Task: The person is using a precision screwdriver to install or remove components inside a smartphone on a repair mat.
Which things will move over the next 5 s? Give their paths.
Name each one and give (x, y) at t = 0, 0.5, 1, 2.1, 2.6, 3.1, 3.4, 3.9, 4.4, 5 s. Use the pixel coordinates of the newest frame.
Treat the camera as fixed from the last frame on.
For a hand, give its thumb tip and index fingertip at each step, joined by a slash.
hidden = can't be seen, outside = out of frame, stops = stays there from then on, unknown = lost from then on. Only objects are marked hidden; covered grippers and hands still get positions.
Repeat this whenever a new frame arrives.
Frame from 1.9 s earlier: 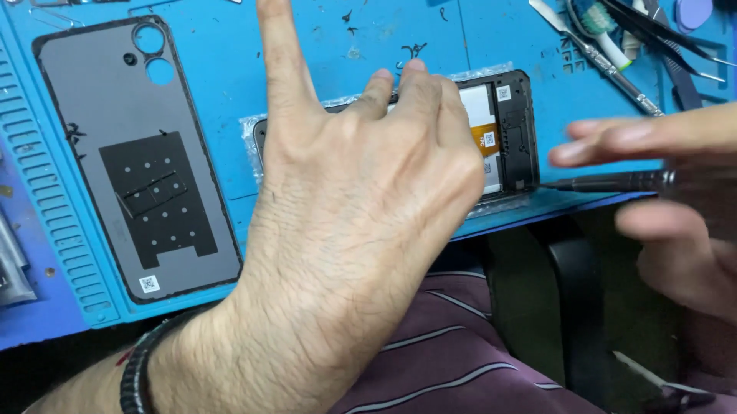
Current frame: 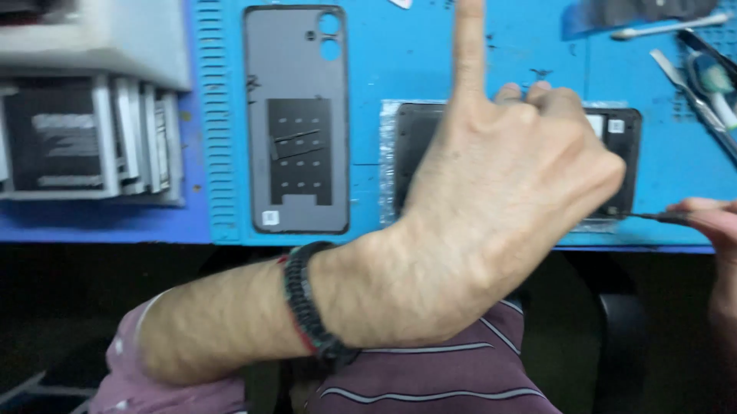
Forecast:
black precision screwdriver: hidden hidden (710, 168) outside outside outside outside outside outside outside
left hand: (524, 164)/(548, 175) (504, 157)/(444, 87) (280, 80)/(299, 110) (595, 150)/(590, 153) (604, 140)/(596, 148) (584, 135)/(605, 152) (609, 138)/(611, 153) (611, 141)/(618, 158) (620, 127)/(613, 145) (657, 157)/(647, 183)

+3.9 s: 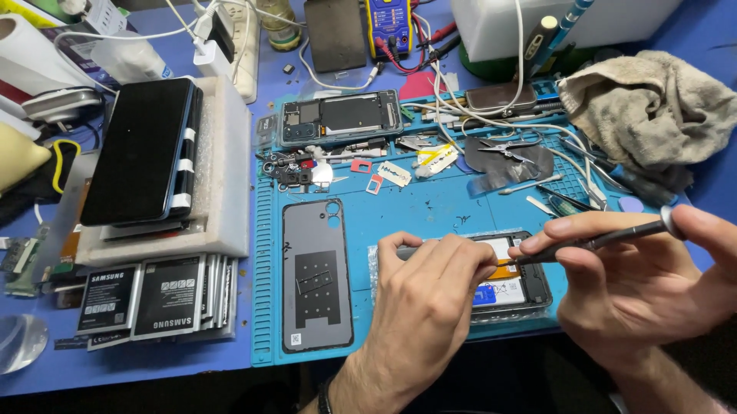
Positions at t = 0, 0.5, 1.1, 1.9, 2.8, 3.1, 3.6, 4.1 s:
black precision screwdriver: (597, 241) (598, 236) (620, 274) (626, 305) (587, 302) (581, 299) (584, 308) (592, 307)
left hand: (480, 258)/(486, 267) (478, 251)/(478, 260) (510, 264)/(512, 279) (528, 272)/(516, 306) (501, 326)/(476, 223) (497, 326)/(472, 231) (493, 336)/(462, 239) (495, 335)/(463, 242)
right hand: (564, 239)/(674, 209) (593, 231)/(672, 205) (617, 254)/(627, 246) (578, 302)/(589, 293) (599, 302)/(583, 285) (578, 305)/(585, 275) (556, 322)/(583, 290) (576, 312)/(591, 294)

